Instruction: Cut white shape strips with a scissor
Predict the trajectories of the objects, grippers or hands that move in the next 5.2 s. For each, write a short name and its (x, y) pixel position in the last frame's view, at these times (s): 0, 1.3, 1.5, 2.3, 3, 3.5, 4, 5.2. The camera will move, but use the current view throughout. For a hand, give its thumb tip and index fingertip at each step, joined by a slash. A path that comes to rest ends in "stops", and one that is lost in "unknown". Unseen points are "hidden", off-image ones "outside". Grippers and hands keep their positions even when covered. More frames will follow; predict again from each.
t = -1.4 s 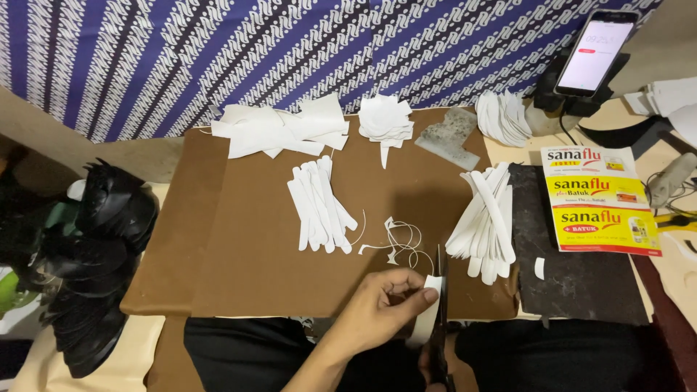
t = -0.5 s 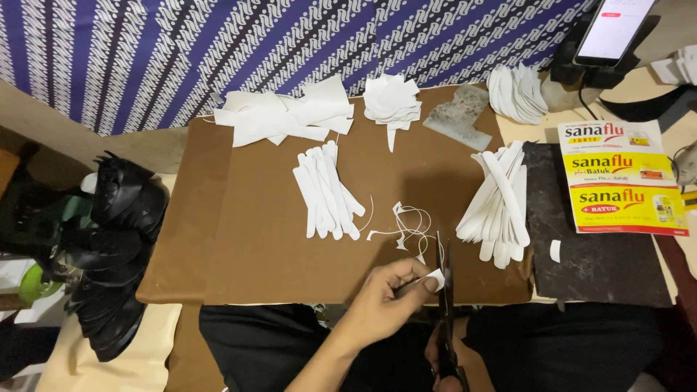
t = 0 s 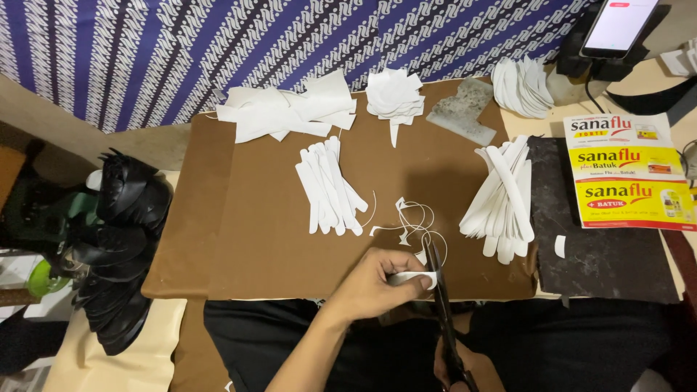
large black scissors: (443, 310) (479, 303) (487, 297) (469, 295) (454, 269) (446, 259) (445, 258) (483, 268)
long white strip: (412, 278) (325, 160) hidden hidden hidden hidden hidden hidden
tangle of thin white trimmings: (413, 226) (413, 226) (413, 226) (386, 332) hidden hidden hidden hidden
stack of white shaped cutouts: (394, 95) (394, 95) (394, 95) (394, 95) (394, 95) (406, 88) (409, 113) (421, 257)
left hand: (429, 281)/(427, 291) (334, 163)/(308, 151) (401, 197)/(397, 174) (409, 294)/(398, 306) (404, 109)/(389, 119) (412, 100)/(387, 108) (406, 127)/(403, 122) (426, 245)/(407, 221)
right hand: (437, 368)/(440, 376) (472, 326)/(482, 347) (474, 322)/(477, 328) (452, 313)/(467, 300) (447, 293)/(474, 277) (435, 278)/(463, 269) (438, 273)/(461, 267) (466, 283)/(486, 270)

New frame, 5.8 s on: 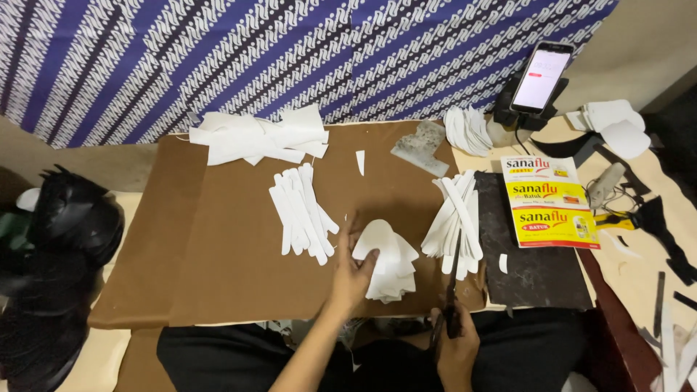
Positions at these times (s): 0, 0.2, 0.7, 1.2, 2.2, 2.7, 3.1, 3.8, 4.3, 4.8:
large black scissors: (451, 296) (446, 303) (413, 339) (399, 325) (401, 321) (402, 323) (400, 322) (405, 315) (410, 314) (413, 315)
white cutout piece: (377, 241) (381, 246) (383, 244) (378, 268) (381, 267) (381, 267) (380, 269) (392, 283) (401, 293) (390, 283)
left hand: (373, 253)/(353, 221) (380, 258)/(385, 249) (378, 262)/(371, 248) (382, 275)/(381, 251) (387, 279)/(384, 255) (387, 279)/(385, 255) (387, 280)/(384, 255) (393, 296)/(394, 270) (396, 311)/(403, 280) (384, 286)/(379, 254)
right hand: (436, 310)/(442, 298) (432, 327)/(441, 310) (404, 368)/(396, 359) (393, 344)/(383, 342) (400, 349)/(386, 348) (394, 341)/(386, 355) (391, 341)/(387, 358) (399, 338)/(386, 349) (408, 343)/(387, 332) (416, 343)/(395, 359)

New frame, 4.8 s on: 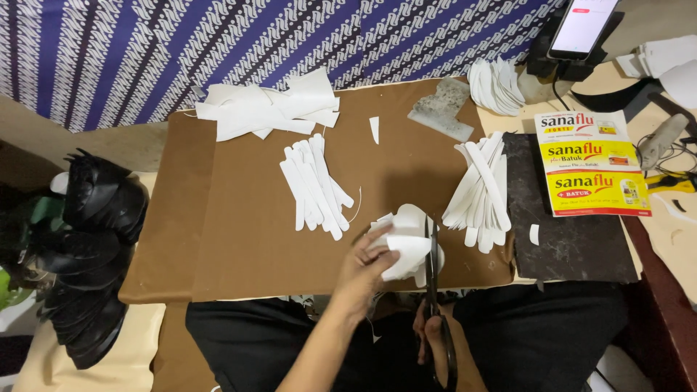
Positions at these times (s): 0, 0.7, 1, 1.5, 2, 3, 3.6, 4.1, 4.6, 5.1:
white cutout piece: (407, 256) (396, 247) (393, 244) (411, 230) (416, 236) (420, 233) (424, 239) (426, 247) (424, 260) (413, 255)
left hand: (402, 259)/(396, 227) (411, 251)/(416, 248) (408, 252)/(410, 255) (402, 223)/(382, 216) (427, 250)/(418, 238) (415, 245)/(411, 226) (420, 249)/(419, 244) (424, 257)/(417, 224) (429, 253)/(426, 263) (419, 247)/(418, 255)
right hand: (436, 317)/(414, 331) (433, 330)/(418, 343) (429, 337)/(423, 349) (440, 321)/(419, 350) (423, 322)/(406, 319) (421, 330)/(416, 337) (423, 328)/(419, 341) (428, 324)/(417, 334) (435, 328)/(412, 327) (436, 332)/(418, 341)

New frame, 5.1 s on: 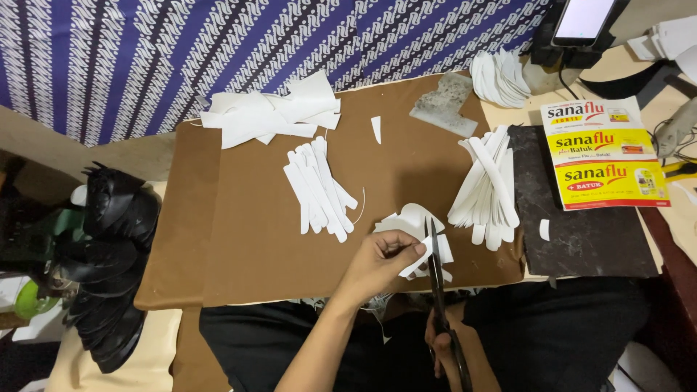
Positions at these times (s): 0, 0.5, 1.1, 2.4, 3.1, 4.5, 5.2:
large black scissors: (438, 292) (438, 294) (437, 294) (429, 297) (453, 290) (424, 304) (431, 298)
white cutout piece: (417, 256) (409, 247) (408, 254) (409, 240) (394, 191) stops
white cutout piece: hidden hidden hidden hidden hidden (393, 211) (414, 231)
left hand: (423, 247)/(423, 256) (422, 241)/(417, 257) (425, 257)/(419, 266) (414, 252)/(416, 255) (404, 204)/(395, 199) (402, 229)/(397, 213) (419, 250)/(413, 226)
right hand: (444, 333)/(428, 342) (440, 336)/(430, 348) (449, 335)/(424, 344) (431, 335)/(425, 344) (448, 311)/(442, 334) (422, 342)/(416, 338) (429, 337)/(413, 301)

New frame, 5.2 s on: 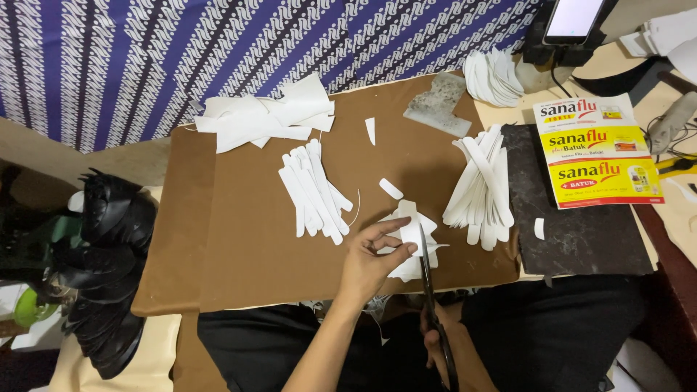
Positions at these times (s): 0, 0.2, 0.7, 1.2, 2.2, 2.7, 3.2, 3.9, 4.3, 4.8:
white cutout piece: (411, 228) (410, 228) (409, 229) (418, 241) (428, 253) (427, 260) (420, 255) (414, 245) (420, 254) (412, 245)
left hand: (416, 246)/(409, 222) (416, 247)/(409, 223) (415, 247)/(408, 230) (423, 262)/(419, 233) (428, 248)/(422, 245) (432, 253)/(423, 267) (425, 246)/(426, 258) (424, 242)/(426, 254) (436, 256)/(432, 263) (430, 252)/(430, 252)
right hand: (427, 333)/(412, 297) (418, 325)/(416, 307) (421, 323)/(423, 338) (430, 327)/(422, 330) (432, 323)/(421, 324) (438, 317)/(423, 326) (443, 325)/(426, 335) (437, 323)/(431, 341) (447, 324)/(422, 329) (451, 324)/(427, 336)

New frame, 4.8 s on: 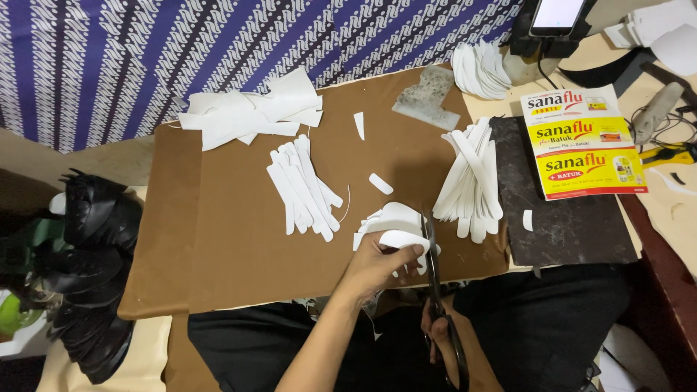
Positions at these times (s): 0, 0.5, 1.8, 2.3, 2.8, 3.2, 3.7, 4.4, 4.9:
white cutout piece: (405, 241) (414, 227) (418, 235) (424, 241) (427, 251) (425, 245) (415, 239) (411, 249) (407, 245)
left hand: (423, 248)/(423, 247) (416, 236)/(407, 240) (421, 244)/(417, 222) (427, 257)/(425, 233) (425, 269)/(431, 244) (417, 261)/(423, 244) (398, 240)/(407, 227) (424, 247)/(425, 258) (420, 248)/(421, 254)
right hand: (445, 319)/(421, 331) (438, 320)/(424, 333) (427, 324)/(426, 330) (431, 316)/(418, 320) (443, 317)/(419, 286) (449, 316)/(428, 315) (447, 316)/(434, 329) (446, 332)/(412, 322) (447, 332)/(424, 337)

